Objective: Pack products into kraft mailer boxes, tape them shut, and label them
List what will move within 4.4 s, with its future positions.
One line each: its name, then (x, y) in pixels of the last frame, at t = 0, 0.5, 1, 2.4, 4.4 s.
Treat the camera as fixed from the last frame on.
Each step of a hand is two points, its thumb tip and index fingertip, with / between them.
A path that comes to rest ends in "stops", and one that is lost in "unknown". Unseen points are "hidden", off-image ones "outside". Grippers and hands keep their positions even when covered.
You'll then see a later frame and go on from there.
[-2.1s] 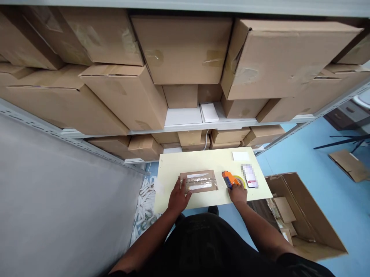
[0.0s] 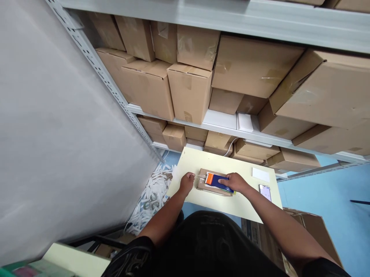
small kraft mailer box: (212, 186) (212, 186) (215, 185) (217, 179) (217, 174)
orange and blue tape dispenser: (219, 182) (217, 181) (221, 181) (243, 191) (253, 195)
left hand: (194, 174)/(195, 176) (197, 176)/(195, 173) (207, 189)/(206, 174) (205, 185)/(205, 173) (207, 189)/(208, 189)
right hand: (219, 180)/(225, 185) (215, 177)/(222, 182) (219, 178)/(227, 183) (241, 193)/(244, 196) (262, 193)/(251, 193)

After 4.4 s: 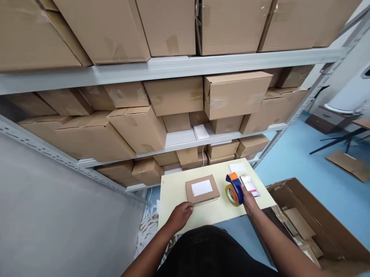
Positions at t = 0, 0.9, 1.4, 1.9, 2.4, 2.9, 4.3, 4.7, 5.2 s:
orange and blue tape dispenser: (234, 190) (240, 217) (238, 226) (232, 224) (229, 224) (227, 225) (225, 209) (225, 196) (221, 214)
left hand: (192, 208)/(195, 207) (226, 192)/(224, 197) unknown
right hand: (240, 184)/(234, 189) (243, 212)/(248, 224) (241, 214)/(236, 224) (235, 212)/(229, 220) (232, 212)/(226, 220) (232, 214)/(224, 220) (230, 200)/(223, 204) (226, 186)/(223, 192) (227, 206)/(219, 209)

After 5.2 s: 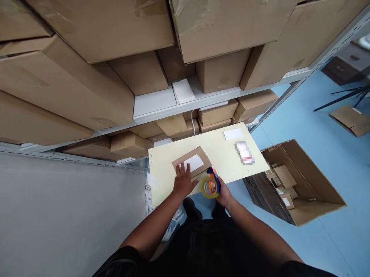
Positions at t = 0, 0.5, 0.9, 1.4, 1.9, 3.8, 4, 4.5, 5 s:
small kraft mailer box: (193, 163) (191, 163) (190, 161) (184, 163) (184, 161) (188, 162) stops
orange and blue tape dispenser: (211, 184) (210, 161) (206, 195) (210, 162) (205, 190) (222, 182) (227, 163) stops
left hand: (198, 180)/(189, 164) (193, 180)/(190, 162) (196, 177)/(190, 161) (185, 177)/(183, 160) (190, 173)/(182, 158) (194, 180)/(188, 163) (194, 180)/(188, 163) (194, 180)/(189, 163) (187, 164)/(184, 157)
right hand: (218, 176)/(209, 179) (212, 151)/(209, 157) (211, 187)/(204, 191) (210, 152)/(210, 158) (209, 179)/(204, 184) (225, 180)/(227, 188) (224, 168)/(229, 169) (225, 176)/(227, 168) (223, 203)/(223, 205)

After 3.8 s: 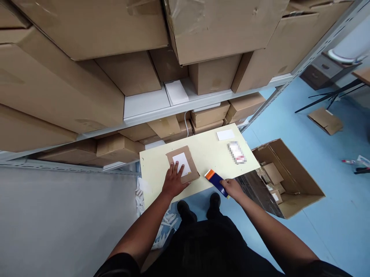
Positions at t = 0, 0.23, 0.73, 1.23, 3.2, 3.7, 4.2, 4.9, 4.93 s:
orange and blue tape dispenser: (217, 182) (221, 163) (223, 165) (223, 165) (223, 165) (223, 165) (223, 165) (219, 163) (220, 163)
left hand: (190, 182)/(183, 165) (189, 182)/(183, 165) (189, 182)/(183, 165) (182, 167)/(178, 160) (166, 170)/(171, 170) (164, 171)/(168, 170) (166, 162)/(167, 160) (170, 168)/(171, 164) (169, 170)/(170, 165)
right hand: (220, 180)/(222, 188) (219, 168)/(223, 169) (219, 176)/(222, 169) (219, 204)/(219, 205) (204, 160)/(201, 163) unknown

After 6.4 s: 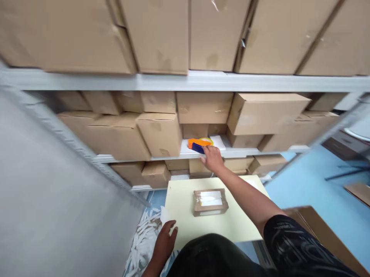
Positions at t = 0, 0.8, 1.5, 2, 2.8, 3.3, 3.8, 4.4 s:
white adhesive label: (249, 185) (249, 185) (249, 185) (249, 185) (249, 181) (252, 183) (261, 184) (266, 186)
left hand: (177, 228)/(177, 223) (250, 189)/(249, 190) (247, 184)/(247, 186) (246, 186)/(246, 185) (246, 180)/(248, 180) (257, 181)/(254, 177) (256, 186)/(255, 180) (257, 189)/(255, 179)
right hand: (201, 159)/(203, 151) (262, 224)/(260, 226) (270, 219)/(266, 221) (267, 216)/(264, 218) (266, 213)/(263, 215) (270, 188)/(270, 187) (272, 182)/(272, 185) (279, 185)/(280, 189)

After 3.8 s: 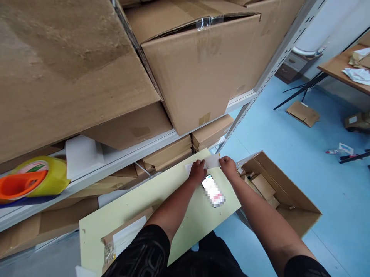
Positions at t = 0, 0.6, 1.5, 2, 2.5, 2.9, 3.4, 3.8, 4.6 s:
white adhesive label: (212, 161) (218, 161) (201, 195) (119, 249) outside outside outside outside outside
left hand: (205, 169)/(205, 160) (207, 172)/(205, 159) (167, 214)/(177, 212) outside unknown
right hand: (220, 160)/(221, 164) (228, 160)/(230, 164) (210, 230)/(215, 226) outside outside outside outside outside outside

